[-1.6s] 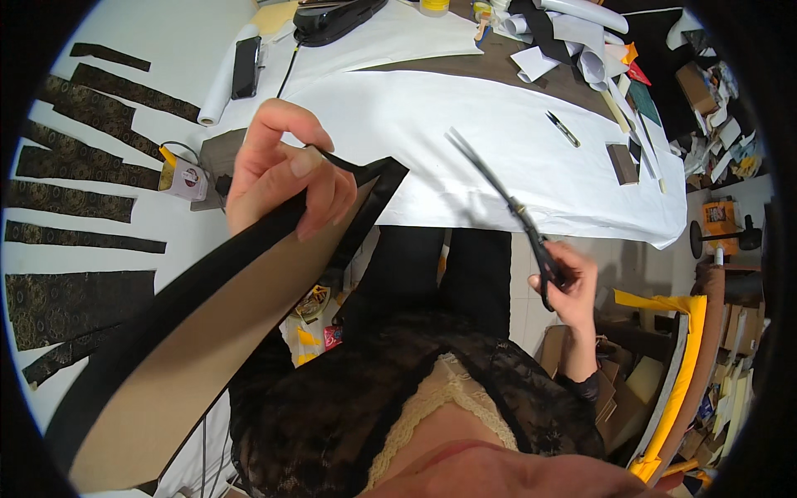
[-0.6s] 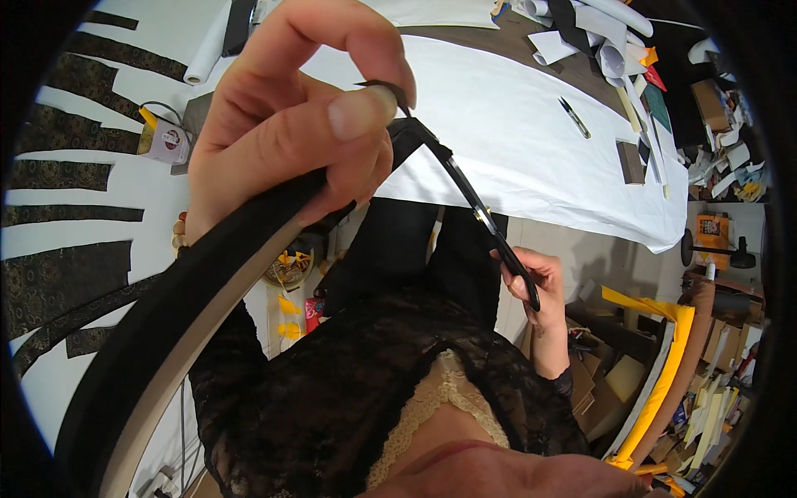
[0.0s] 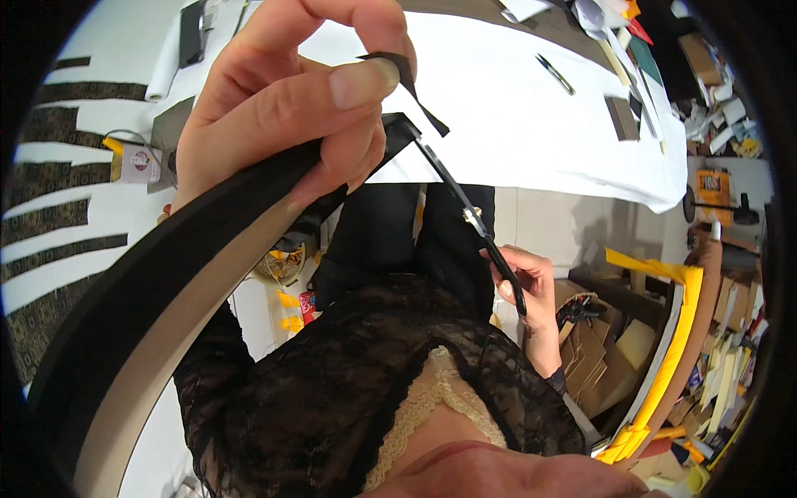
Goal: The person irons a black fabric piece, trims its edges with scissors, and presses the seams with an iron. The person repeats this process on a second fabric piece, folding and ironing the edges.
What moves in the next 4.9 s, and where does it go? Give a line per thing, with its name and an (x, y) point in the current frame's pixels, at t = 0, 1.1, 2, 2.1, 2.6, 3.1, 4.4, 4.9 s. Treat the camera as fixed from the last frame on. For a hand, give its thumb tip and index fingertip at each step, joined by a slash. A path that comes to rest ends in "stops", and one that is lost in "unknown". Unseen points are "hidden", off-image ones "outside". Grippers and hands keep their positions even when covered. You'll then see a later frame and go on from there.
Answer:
tan panel with black fabric edging: (205, 255) (309, 217) (422, 209) (406, 228) (471, 260) (689, 450) (671, 349) (546, 389)
large black tailor's scissors: (473, 218) (491, 222) (483, 233) (481, 234) (496, 235) (537, 259) (517, 222) (513, 225)
small black fabric scrap: (406, 81) (533, 104) (519, 179) (515, 192) (577, 206) (716, 342) (736, 218) (719, 186)
left hand: (355, 62)/(378, 43) (503, 74)/(515, 66) (494, 131)/(463, 97) (491, 152)/(457, 101) (556, 174)/(545, 120) (738, 363)/(733, 231) outside/(754, 260) outside/(603, 319)
right hand: (494, 287)/(489, 250) (504, 290)/(499, 259) (493, 298)/(497, 263) (491, 299)/(493, 265) (512, 301)/(497, 273) (528, 326)/(528, 288) (494, 302)/(513, 254) (490, 299)/(506, 258)

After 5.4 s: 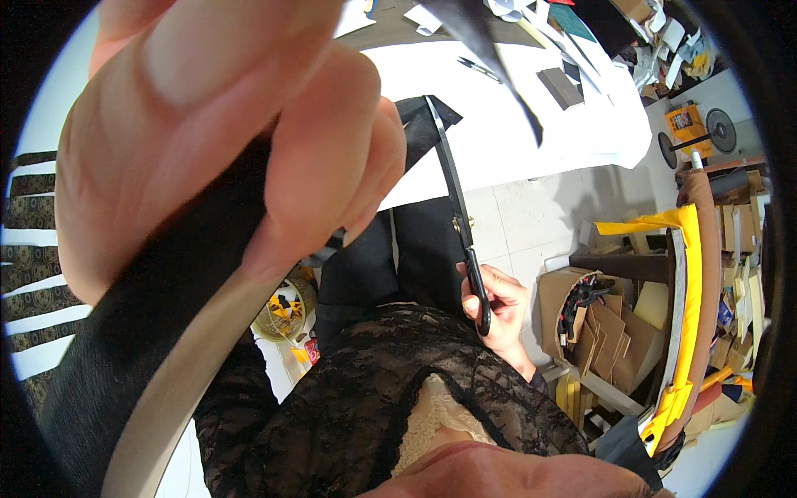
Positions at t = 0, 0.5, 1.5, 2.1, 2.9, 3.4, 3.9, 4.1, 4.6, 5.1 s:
tan panel with black fabric edging: (193, 274) (176, 343) (173, 349) (186, 336) (155, 367) (152, 415) (151, 434) (136, 413) (129, 365) (151, 390)
large black tailor's scissors: (463, 227) (490, 215) (481, 107) (438, 108) (438, 108) (438, 108) (438, 108) (438, 108) (446, 109) (452, 159)
small black fabric scrap: (483, 44) (300, 51) (363, 175) (301, 190) (294, 196) (192, 201) hidden hidden hidden hidden
left hand: (102, 377)/(212, 119) (133, 210)/outside (345, 175)/(375, 139) (281, 183)/(300, 157) (279, 197)/(287, 193) (183, 275)/(188, 263) (143, 314)/(153, 302) (120, 317)/(130, 303) (102, 251)/(143, 280) (133, 385)/(170, 370)
right hand: (456, 301)/(464, 261) (475, 288)/(486, 252) (459, 181)/(478, 159) (445, 205)/(448, 199) (329, 234)/(332, 229) (197, 195)/(196, 185) (155, 216)/(166, 209) (166, 198)/(172, 191) (483, 141)/(482, 122) (467, 219)/(473, 190)

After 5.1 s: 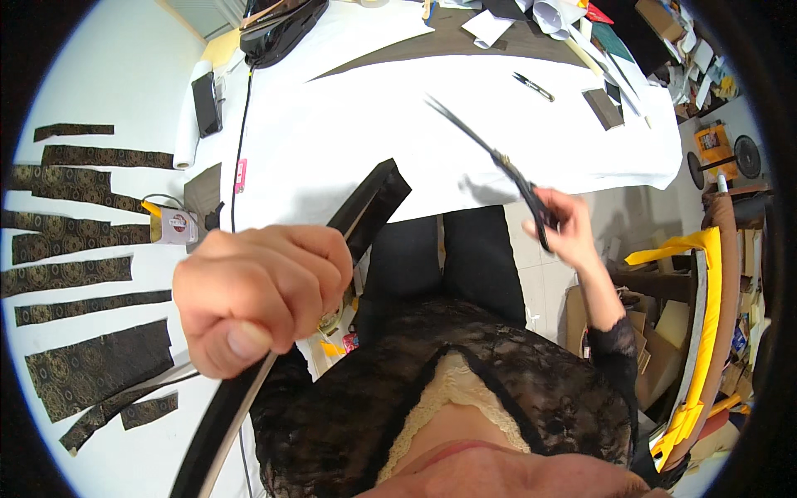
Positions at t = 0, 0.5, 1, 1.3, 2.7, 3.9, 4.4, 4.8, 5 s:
tan panel with black fabric edging: (255, 367) (340, 247) (342, 243) hidden (346, 245) (237, 266) (244, 174) (194, 202) (183, 198)
large black tailor's scissors: (508, 168) (490, 242) (487, 244) (487, 244) (488, 237) (477, 114) stops
left hand: (245, 361)/(270, 348) (280, 406)/(269, 379) (285, 404)/(269, 379) unknown
right hand: (521, 225)/(525, 199) (506, 307)/(512, 261) (501, 307)/(506, 261) (500, 305)/(505, 261) (502, 301)/(509, 261) (431, 197)/(387, 194) (375, 210)/(377, 154) outside outside

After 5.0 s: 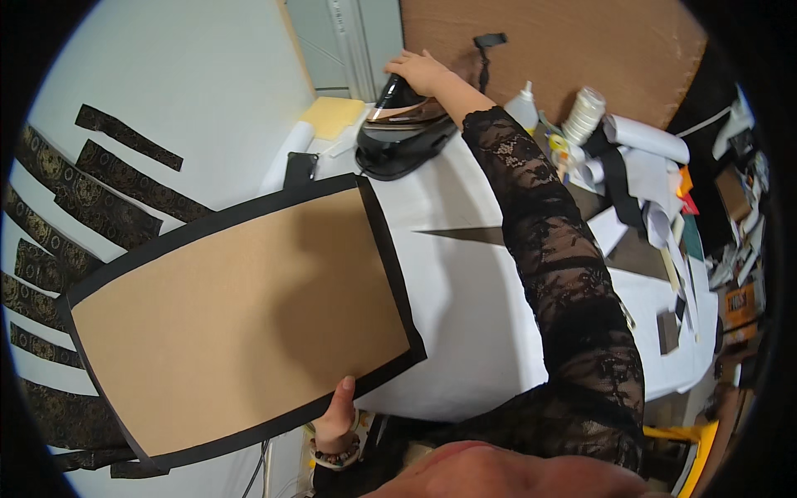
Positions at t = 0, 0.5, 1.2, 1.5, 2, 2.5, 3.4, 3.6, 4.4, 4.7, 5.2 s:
tan panel with black fabric edging: (249, 317) (278, 264) (481, 383) (483, 392) (478, 396) (444, 387) (455, 365) (448, 363) (462, 370) (449, 352) (480, 375)
black and copper cordless iron: (403, 107) (569, 158) (624, 408) (623, 409) (610, 419) (587, 421) (617, 406) (613, 411) (641, 422) (633, 422) (624, 425)
left hand: (347, 383)/(326, 359) (333, 369)/(306, 323) (514, 462)/(519, 431) (527, 462)/(531, 442) (513, 472)/(514, 439) (511, 478)/(513, 464) outside/(492, 494) outside/(484, 489) (447, 440)/(450, 412) (439, 411)/(437, 400) (556, 334)/(577, 321)
right hand: (414, 82)/(389, 67) (599, 92)/(597, 86) (664, 447)/(642, 429) (664, 450)/(650, 428) (658, 446)/(640, 431) (640, 432)/(622, 432) (656, 397)/(636, 401) (654, 403)/(636, 408) (673, 444)/(669, 443) (666, 445)/(661, 444) (649, 444)/(652, 442)

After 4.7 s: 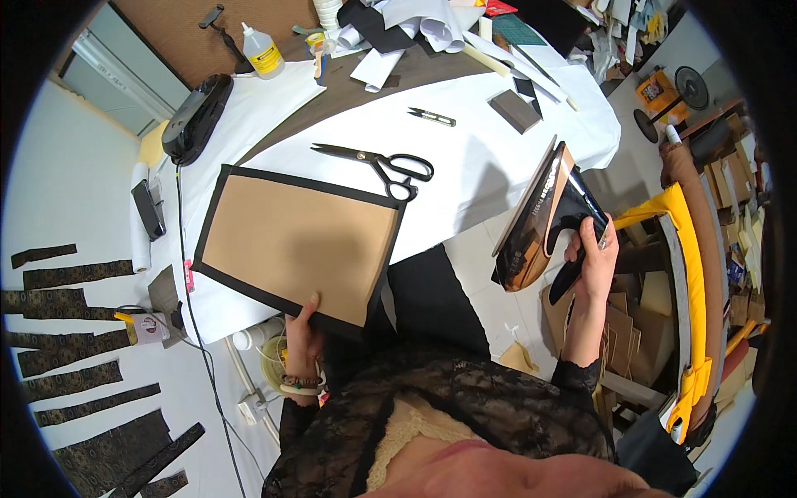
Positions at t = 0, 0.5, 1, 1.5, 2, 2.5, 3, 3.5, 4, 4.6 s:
large black tailor's scissors: (376, 159) (378, 157) (380, 129) stops
black and copper cordless iron: (545, 218) (535, 224) (513, 234) (483, 230) (454, 207) (454, 207) (451, 202) (449, 203) (458, 195) (446, 206)
left hand: (312, 298)/(313, 291) (357, 173)/(366, 150) (408, 177)/(384, 189) (398, 191)/(389, 194) (399, 194)/(392, 194) (399, 195)/(390, 195) (397, 193)/(388, 194) (395, 195)/(388, 194) stops
right hand: (587, 216)/(585, 219) (558, 224)/(569, 222) (528, 232)/(540, 219) (494, 196)/(505, 197) (493, 160)/(472, 174) (487, 161)/(467, 176) (488, 155)/(471, 173) (483, 154)/(468, 172) (472, 175)/(484, 172) (447, 195)/(464, 183)

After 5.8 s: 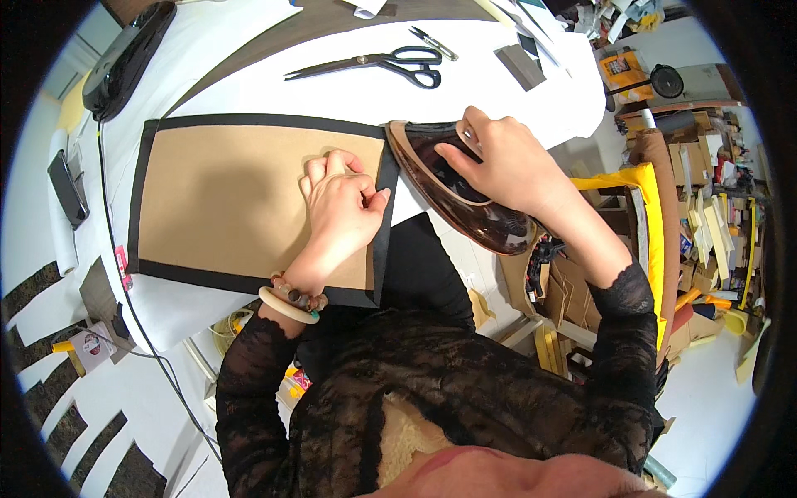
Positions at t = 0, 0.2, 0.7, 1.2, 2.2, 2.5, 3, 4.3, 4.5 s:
tan panel with black fabric edging: (259, 202) (254, 204) (250, 207) (247, 200) (235, 184) (232, 191) (231, 191) (236, 182) (237, 183)
black and copper cordless iron: (461, 181) (446, 183) (425, 177) (458, 129) (385, 184) (380, 186) (375, 175) (413, 247) (404, 269)
left hand: (382, 194)/(367, 204) (373, 188)/(359, 200) (375, 189)/(359, 201) (317, 220)/(296, 175) (327, 252)/(311, 264) (315, 244)/(302, 249) (327, 262)/(309, 271) (323, 253)/(306, 262) (324, 252)/(307, 261)
right hand: (446, 147)/(474, 135) (434, 150)/(461, 136) (403, 138)/(429, 118) (484, 135)/(481, 97) (405, 232)/(387, 184) (400, 230)/(382, 181) (393, 208)/(384, 164) (433, 247)/(426, 211) (431, 272)/(422, 233)

